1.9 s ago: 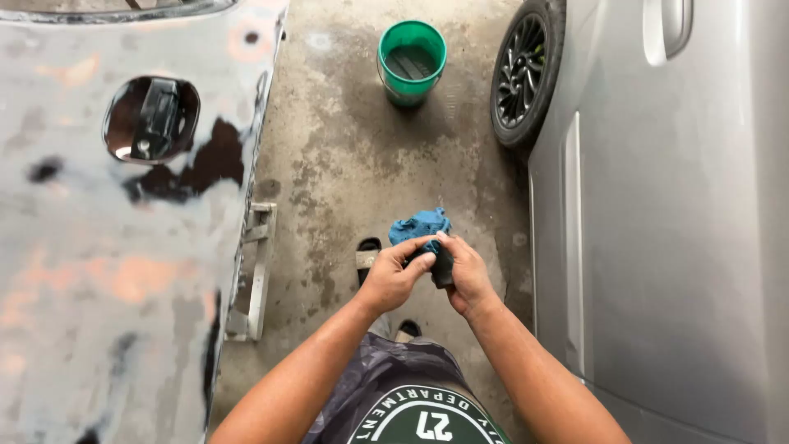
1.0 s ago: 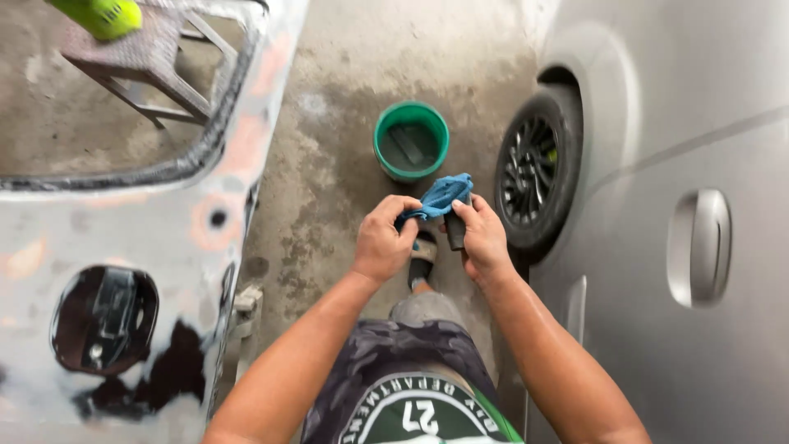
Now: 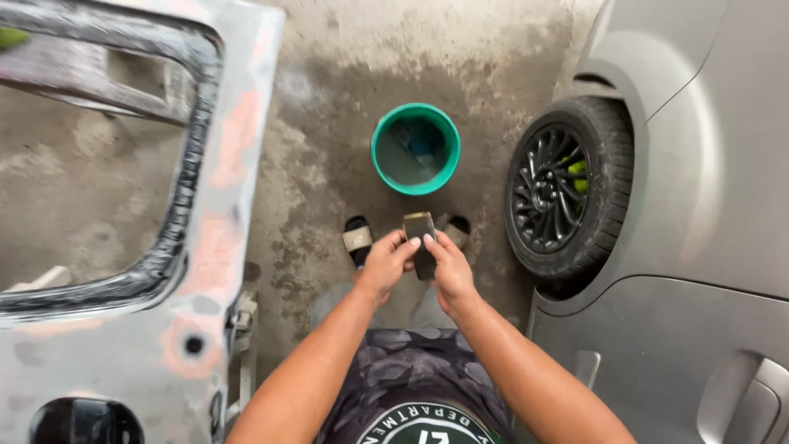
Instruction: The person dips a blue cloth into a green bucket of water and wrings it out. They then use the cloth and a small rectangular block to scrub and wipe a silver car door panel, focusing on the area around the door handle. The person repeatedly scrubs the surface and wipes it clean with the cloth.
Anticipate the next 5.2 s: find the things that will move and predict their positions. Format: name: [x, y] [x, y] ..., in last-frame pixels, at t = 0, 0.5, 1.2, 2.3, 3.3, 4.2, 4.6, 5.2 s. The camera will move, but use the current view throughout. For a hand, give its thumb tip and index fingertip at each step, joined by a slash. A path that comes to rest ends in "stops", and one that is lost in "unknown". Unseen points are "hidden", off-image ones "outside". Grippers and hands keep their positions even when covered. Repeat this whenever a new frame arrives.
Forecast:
blue cloth: [423, 141] [423, 141] [444, 135] [449, 141] [485, 146] [398, 277] [213, 390] outside
dark rectangular sanding block: [420, 243] [437, 174] [424, 162] [436, 148] [448, 161] [427, 282] [282, 369] outside
left hand: [415, 242]/[420, 240] [436, 171]/[438, 169] [424, 159]/[425, 155] [438, 152]/[435, 146] [448, 162]/[443, 153] [416, 268]/[417, 259] [254, 366]/[253, 350] outside
right hand: [429, 238]/[421, 231] [458, 146]/[465, 132] [451, 141]/[450, 139] [457, 151]/[458, 146] [506, 163]/[504, 157] [410, 261]/[411, 237] [230, 363]/[220, 339] outside

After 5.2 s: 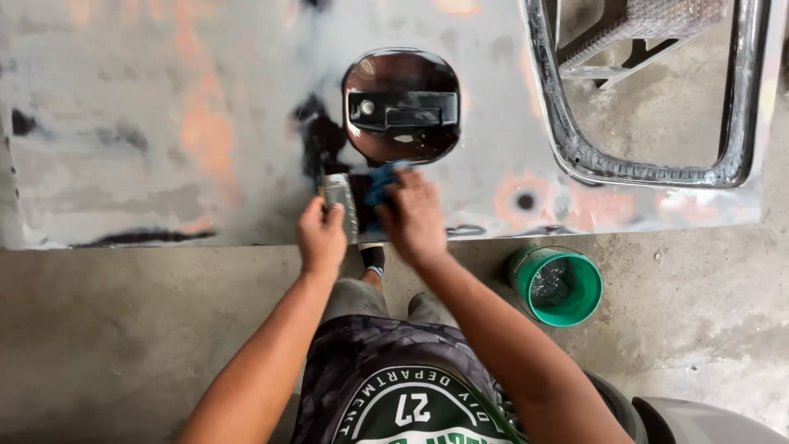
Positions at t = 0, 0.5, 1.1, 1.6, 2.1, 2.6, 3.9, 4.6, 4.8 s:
blue cloth: [387, 185] [506, 180] [427, 193] [474, 44] [254, 93] [494, 49] [472, 30] [468, 25] [468, 21]
dark rectangular sanding block: [340, 207] [293, 188] [297, 192] [358, 170] [221, 167] [302, 125] outside outside [400, 30]
left hand: [340, 205]/[339, 203] [291, 186]/[294, 180] [294, 188]/[297, 177] [356, 169]/[350, 155] [221, 163]/[205, 147] [299, 148]/[303, 120] [364, 34]/outside [373, 18]/outside [416, 91]/[416, 43]
right hand: [381, 210]/[390, 188] [498, 191]/[503, 173] [432, 224]/[421, 193] [457, 66]/[474, 31] [262, 131]/[246, 101] [472, 62]/[487, 42] [445, 40]/[480, 17] [443, 36]/[469, 16] [445, 35]/[469, 16]

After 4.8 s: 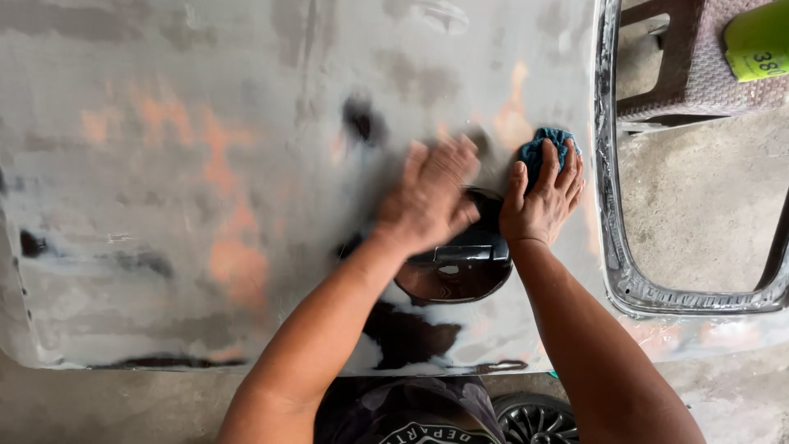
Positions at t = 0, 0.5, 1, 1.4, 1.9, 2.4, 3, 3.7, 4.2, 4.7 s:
dark rectangular sanding block: [466, 150] [371, 95] [416, 109] [455, 121] [461, 181] [389, 99] [461, 133] [347, 153] [382, 187] [365, 189]
left hand: [480, 228]/[482, 167] [442, 155]/[402, 100] [444, 151]/[397, 109] [474, 164]/[429, 110] [467, 245]/[462, 183] [446, 153]/[411, 103] [485, 207]/[480, 145] [410, 222]/[374, 164] [402, 232]/[360, 180] [408, 265]/[394, 211]

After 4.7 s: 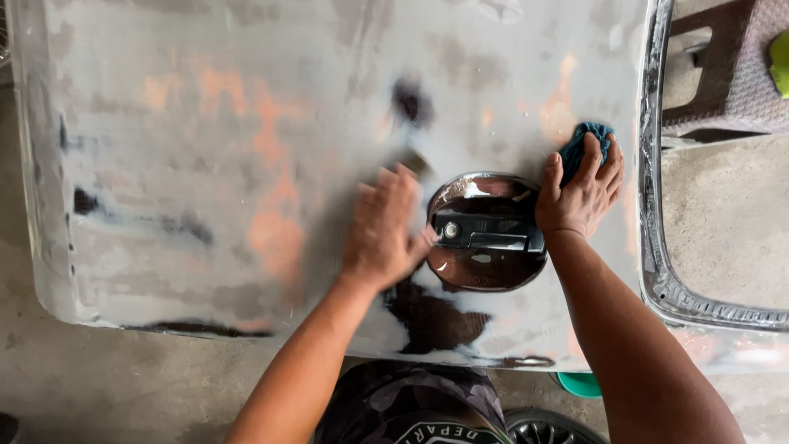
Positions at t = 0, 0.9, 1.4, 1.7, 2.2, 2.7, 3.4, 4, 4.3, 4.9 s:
blue cloth: [587, 146] [587, 150] [583, 149] [592, 146] [483, 237] [514, 256] [518, 257] [512, 257] [514, 257] [518, 251]
dark rectangular sanding block: [408, 173] [404, 200] [399, 184] [392, 203] [342, 228] [418, 270] [417, 267] [436, 259] [407, 207] [438, 179]
left hand: [443, 252]/[435, 196] [417, 239]/[373, 193] [438, 260]/[419, 199] [428, 291]/[416, 228] [373, 280]/[328, 241] [430, 350]/[437, 290] [431, 350]/[440, 293] [429, 305]/[418, 243] [417, 262]/[382, 205] [441, 228]/[410, 168]
right hand: [553, 157]/[588, 137] [552, 158]/[587, 136] [554, 165]/[587, 142] [571, 163]/[591, 139] [466, 260]/[461, 238] [488, 275]/[499, 251] [481, 280]/[499, 251] stops

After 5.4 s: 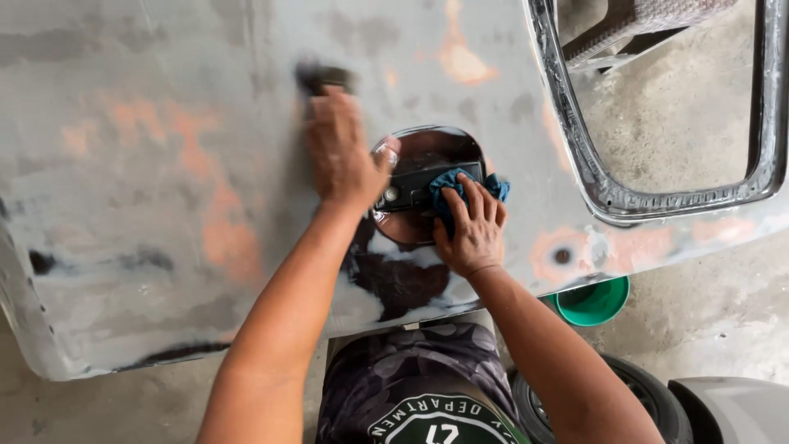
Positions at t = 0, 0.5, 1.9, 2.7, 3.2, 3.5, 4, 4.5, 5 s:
blue cloth: [464, 187] [459, 185] [455, 194] [436, 231] [297, 210] [297, 176] [444, 83] [230, 101] [234, 106]
dark rectangular sanding block: [332, 94] [349, 59] [293, 74] [346, 126] [346, 126] [337, 119] [498, 103] [324, 146] [403, 110]
left hand: [376, 124]/[323, 89] [419, 113]/[390, 63] [376, 102]/[331, 65] [439, 274]/[408, 231] [303, 230]/[241, 198] [326, 201]/[304, 161] [452, 133]/[458, 89] [263, 115]/[223, 94] [271, 118]/[223, 96]
right hand: [439, 224]/[446, 189] [436, 224]/[443, 189] [431, 230]/[438, 195] [438, 237]/[438, 214] [369, 183]/[372, 141] [332, 173]/[328, 127] [463, 132]/[487, 99] [334, 184]/[328, 142] [391, 157]/[397, 112]

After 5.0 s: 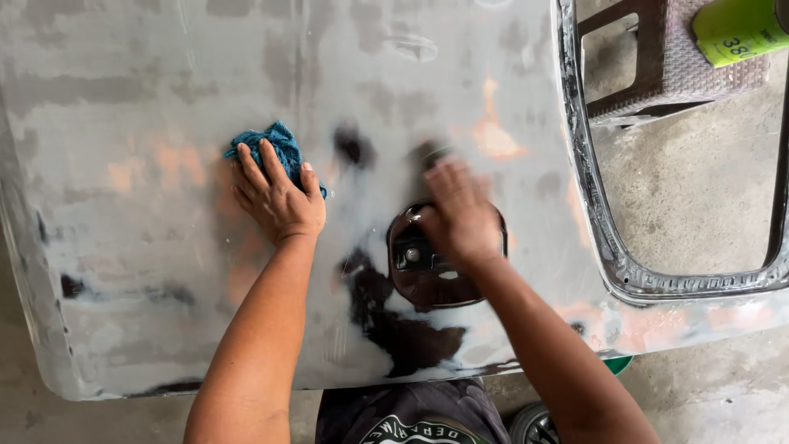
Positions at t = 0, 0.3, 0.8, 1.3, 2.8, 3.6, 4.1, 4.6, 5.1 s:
blue cloth: [271, 150] [272, 148] [296, 142] [298, 147] stops
dark rectangular sanding block: [435, 163] [401, 188] [459, 130] [377, 151] [529, 141] [486, 141] [407, 196] [406, 156] [389, 144]
left hand: [306, 164]/[261, 140] [307, 164]/[261, 137] [336, 170]/[296, 130] [332, 168]/[294, 132] [339, 172]/[300, 135] [341, 171]/[301, 134] [337, 171]/[297, 134] stops
right hand: [420, 215]/[432, 171] [411, 237]/[413, 186] [414, 186]/[438, 142] [394, 186]/[389, 142] [473, 181]/[496, 149] [457, 179]/[468, 151] [408, 215]/[425, 191] [415, 205]/[417, 170] [391, 196]/[394, 148]

